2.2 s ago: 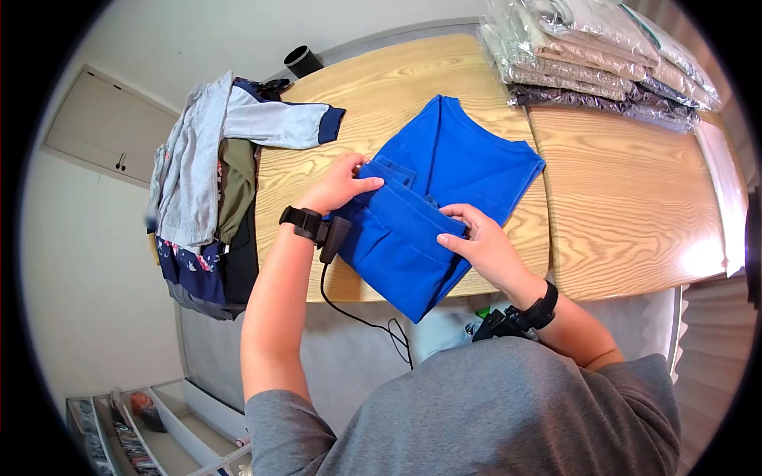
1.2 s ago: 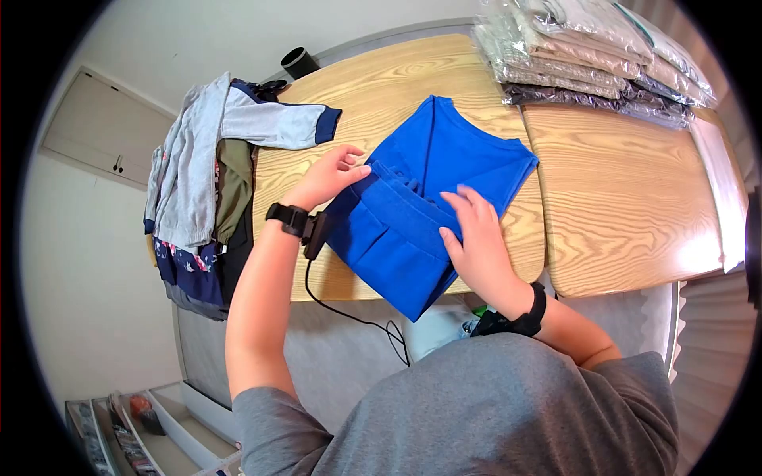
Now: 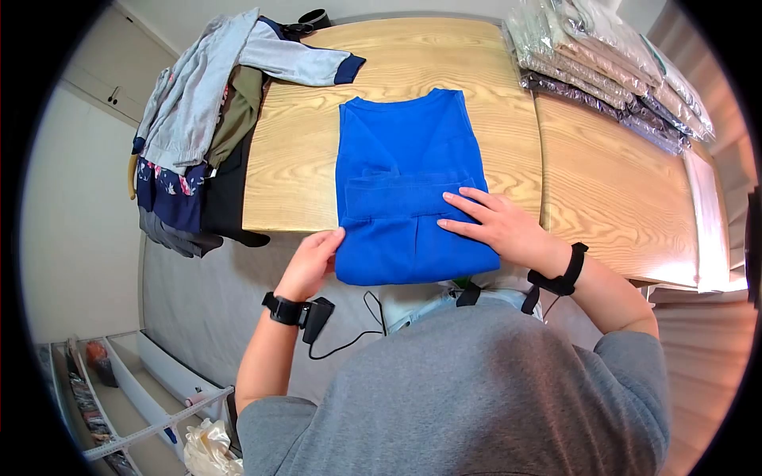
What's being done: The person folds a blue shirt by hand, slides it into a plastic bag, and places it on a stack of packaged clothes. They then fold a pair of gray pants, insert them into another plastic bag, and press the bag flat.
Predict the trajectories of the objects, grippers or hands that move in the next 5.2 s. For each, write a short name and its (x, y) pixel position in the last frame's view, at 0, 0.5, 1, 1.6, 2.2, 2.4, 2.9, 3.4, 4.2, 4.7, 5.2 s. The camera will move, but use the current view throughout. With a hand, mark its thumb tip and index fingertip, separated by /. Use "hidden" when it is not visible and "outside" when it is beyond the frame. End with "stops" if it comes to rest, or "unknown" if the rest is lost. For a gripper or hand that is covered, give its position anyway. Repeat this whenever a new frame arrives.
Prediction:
blue Colorado sweatshirt: (411, 188) (413, 187) (411, 145) (415, 140) (415, 139) (422, 89) (444, 182) (437, 173) (482, 145) stops
left hand: (344, 231)/(355, 233) (360, 211)/(373, 183) (359, 150)/(365, 156) (355, 125)/(361, 144) (366, 116)/(366, 123) (360, 113)/(347, 85) (393, 179)/(406, 147) (439, 240)/(437, 182) (481, 206)/(476, 155) (487, 198)/(478, 148) (484, 198)/(480, 148)
right hand: (484, 238)/(444, 218) (491, 222)/(460, 197) (472, 142)/(462, 152) (474, 128)/(473, 142) (464, 105)/(459, 110) (498, 102)/(487, 86) (478, 158)/(467, 133) (474, 181)/(494, 139) (711, 233)/(711, 233) (710, 236)/(708, 237) (732, 204)/(728, 203)

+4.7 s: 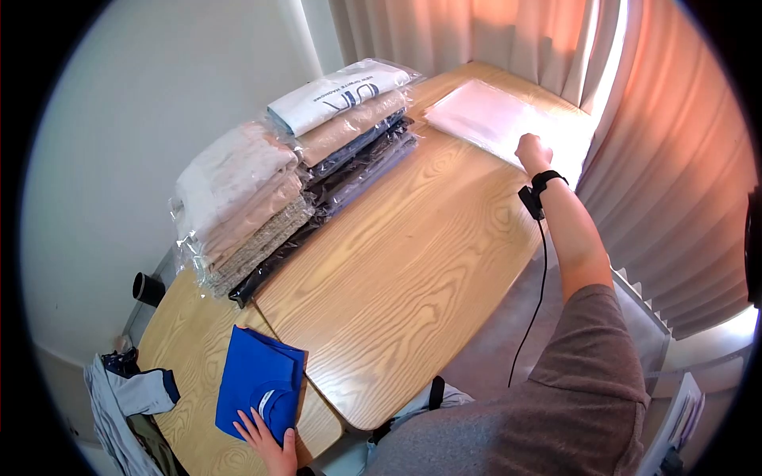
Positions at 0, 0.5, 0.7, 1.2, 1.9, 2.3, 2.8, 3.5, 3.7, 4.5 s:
blue Colorado sweatshirt: (260, 383) (260, 383) (260, 383) (260, 383) (260, 383) (260, 383) (305, 371) (308, 365) (308, 365) (302, 364)
clear plastic bag: (506, 125) (503, 115) (464, 149) (241, 400) (236, 428) (237, 426) (239, 405) (223, 431) stops
left hand: (289, 428)/(251, 408) (289, 430)/(251, 408) (289, 433)/(250, 410) outside/(197, 457) (223, 470)/(206, 462) (225, 473)/(214, 464) (211, 457)/(202, 448) (305, 439)/(293, 422) (310, 440)/(299, 426) (333, 429)/(322, 417)
right hand: (523, 146)/(524, 148) (503, 100)/(500, 104) (406, 112)/(396, 118) (206, 453)/(209, 450) (292, 396)/(292, 400) (249, 388)/(258, 394) (339, 366)/(347, 374) (334, 319)/(353, 317) (335, 312)/(354, 313) (311, 360)/(310, 358)

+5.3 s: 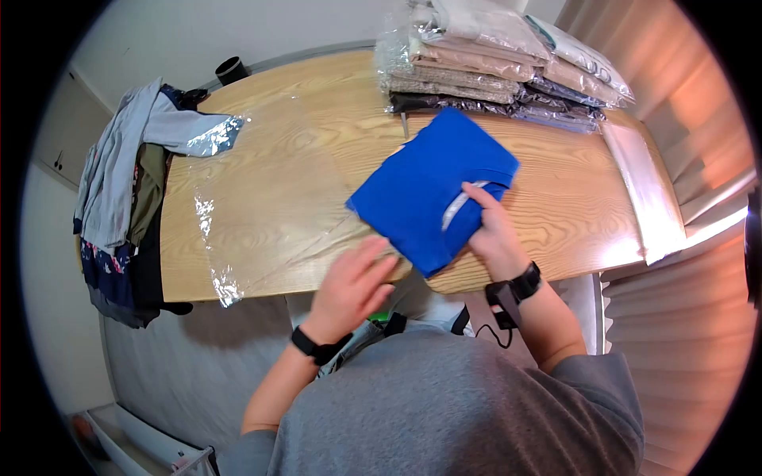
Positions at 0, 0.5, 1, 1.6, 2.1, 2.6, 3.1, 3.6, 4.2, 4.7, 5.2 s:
blue Colorado sweatshirt: (435, 190) (492, 180) (442, 201) (350, 260) (323, 219) (304, 226) (264, 215) (256, 200) (246, 172) (232, 182) (254, 174)
clear plastic bag: (272, 196) (272, 198) (282, 201) (268, 176) (249, 192) (265, 200) (253, 204) (269, 234) (255, 229) (238, 245) (281, 219)
left hand: (386, 284)/(393, 257) (286, 284)/(269, 254) (299, 276)/(288, 244) (286, 251)/(275, 213) (291, 268)/(284, 231) (388, 289)/(358, 256) (348, 289)/(324, 251) (319, 325)/(324, 300) (308, 334)/(312, 313) (191, 273)/(198, 276) (219, 238)/(220, 251)
right hand: (464, 181)/(458, 174) (541, 180)/(524, 168) (498, 189)/(475, 181) (382, 227)/(369, 231) (350, 197)/(346, 193) (338, 205)/(322, 205) (286, 203)/(276, 202) (276, 192)/(262, 194) (256, 164)/(244, 171) (318, 274)/(320, 278) (327, 164)/(337, 168)

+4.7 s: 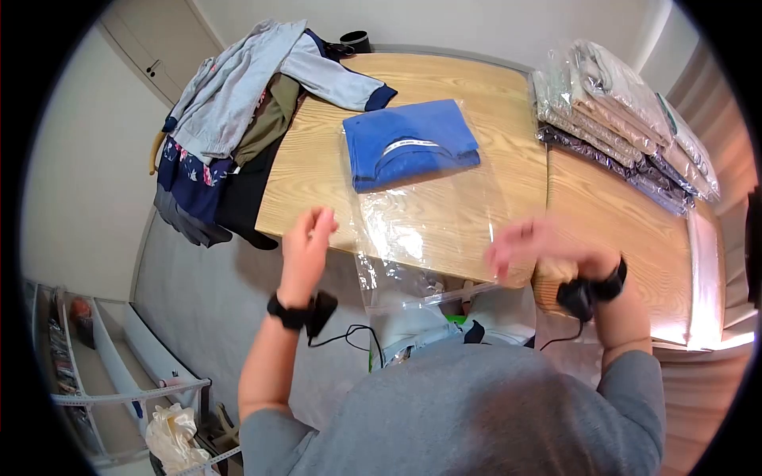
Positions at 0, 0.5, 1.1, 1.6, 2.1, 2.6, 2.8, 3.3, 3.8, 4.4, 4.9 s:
blue Colorado sweatshirt: (410, 143) (411, 145) (422, 177) (422, 177) (420, 186) (419, 193) (423, 195) (430, 200) (420, 195) stops
clear plastic bag: (419, 202) (427, 196) (434, 222) (432, 226) (422, 196) (422, 185) (425, 193) (434, 200) (427, 198) (426, 190) (423, 189)
left hand: (329, 210)/(331, 217) (352, 190)/(348, 202) (342, 252)/(365, 225) (360, 244)/(375, 230) (343, 207)/(367, 227) (343, 202)/(364, 230) (338, 206)/(355, 228) (351, 218)/(356, 242) (347, 219)/(350, 243) (434, 225)/(423, 176) (433, 226)/(420, 180)
right hand: (498, 255)/(487, 260) (481, 164)/(488, 170) (525, 220)/(496, 196) (509, 230)/(487, 216) (509, 192)/(495, 206) (502, 176)/(499, 204) (501, 179)/(499, 205) (516, 187)/(521, 203) (410, 211)/(408, 178) (430, 206)/(425, 180) (427, 208)/(423, 184)

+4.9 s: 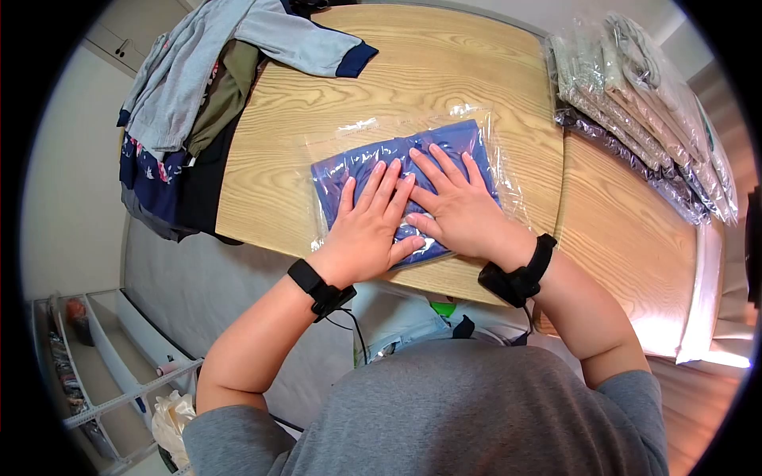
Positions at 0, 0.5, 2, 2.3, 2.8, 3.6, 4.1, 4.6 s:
blue Colorado sweatshirt: (402, 188) (402, 188) (406, 192) (407, 189) (365, 130) (417, 154) (426, 185) (427, 179)
clear plastic bag: (407, 188) (412, 198) (404, 197) (408, 196) (366, 133) (421, 157) (426, 195) (427, 186)
left hand: (418, 237)/(403, 175) (402, 232)/(399, 170) (344, 276)/(352, 250) (316, 251)/(318, 227) (238, 146)/(256, 123) (337, 199)/(341, 202) (361, 240)/(347, 236) (347, 232)/(357, 229)
right hand: (412, 214)/(407, 180) (421, 223)/(405, 186) (500, 253)/(492, 218) (514, 268)/(507, 196) (467, 157)/(458, 133) (526, 147)/(517, 148) (537, 230)/(543, 210) (476, 240)/(444, 242)

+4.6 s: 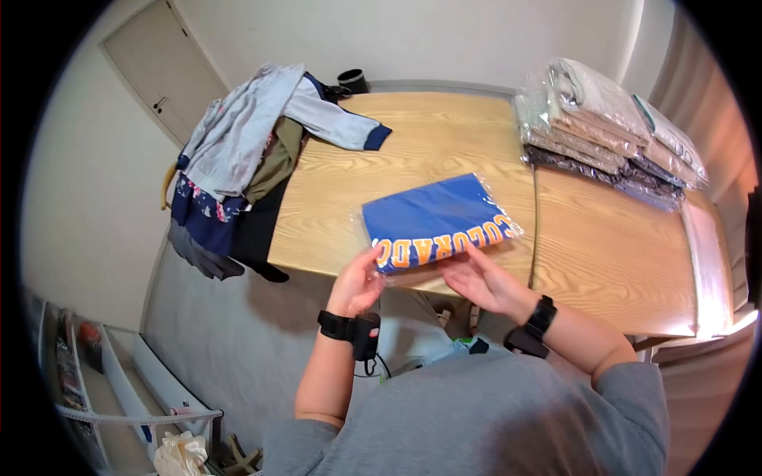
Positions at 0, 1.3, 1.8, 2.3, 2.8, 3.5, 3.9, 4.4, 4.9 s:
blue Colorado sweatshirt: (435, 223) (690, 111) (665, 132) stops
clear plastic bag: (435, 226) (687, 111) (665, 132) stops
light gray sweatpants: (238, 131) (238, 131) (238, 131) (238, 131) (238, 131) (238, 131) (239, 125) (282, 127) (412, 214)
left hand: (380, 241)/(386, 241) (414, 255)/(412, 249) (422, 258)/(414, 250) (422, 252)/(419, 247) (397, 230)/(396, 223) (291, 123)/(283, 118) (255, 155)/(249, 151) (371, 113)/(373, 116) (369, 150)/(361, 151)
right hand: (468, 242)/(448, 250) (725, 127)/(721, 127) (693, 134)/(689, 138) (687, 147)/(686, 156) (529, 175)/(534, 183) (452, 203)/(451, 210) (465, 199)/(463, 206) (475, 188)/(456, 203) (485, 198)/(473, 205)

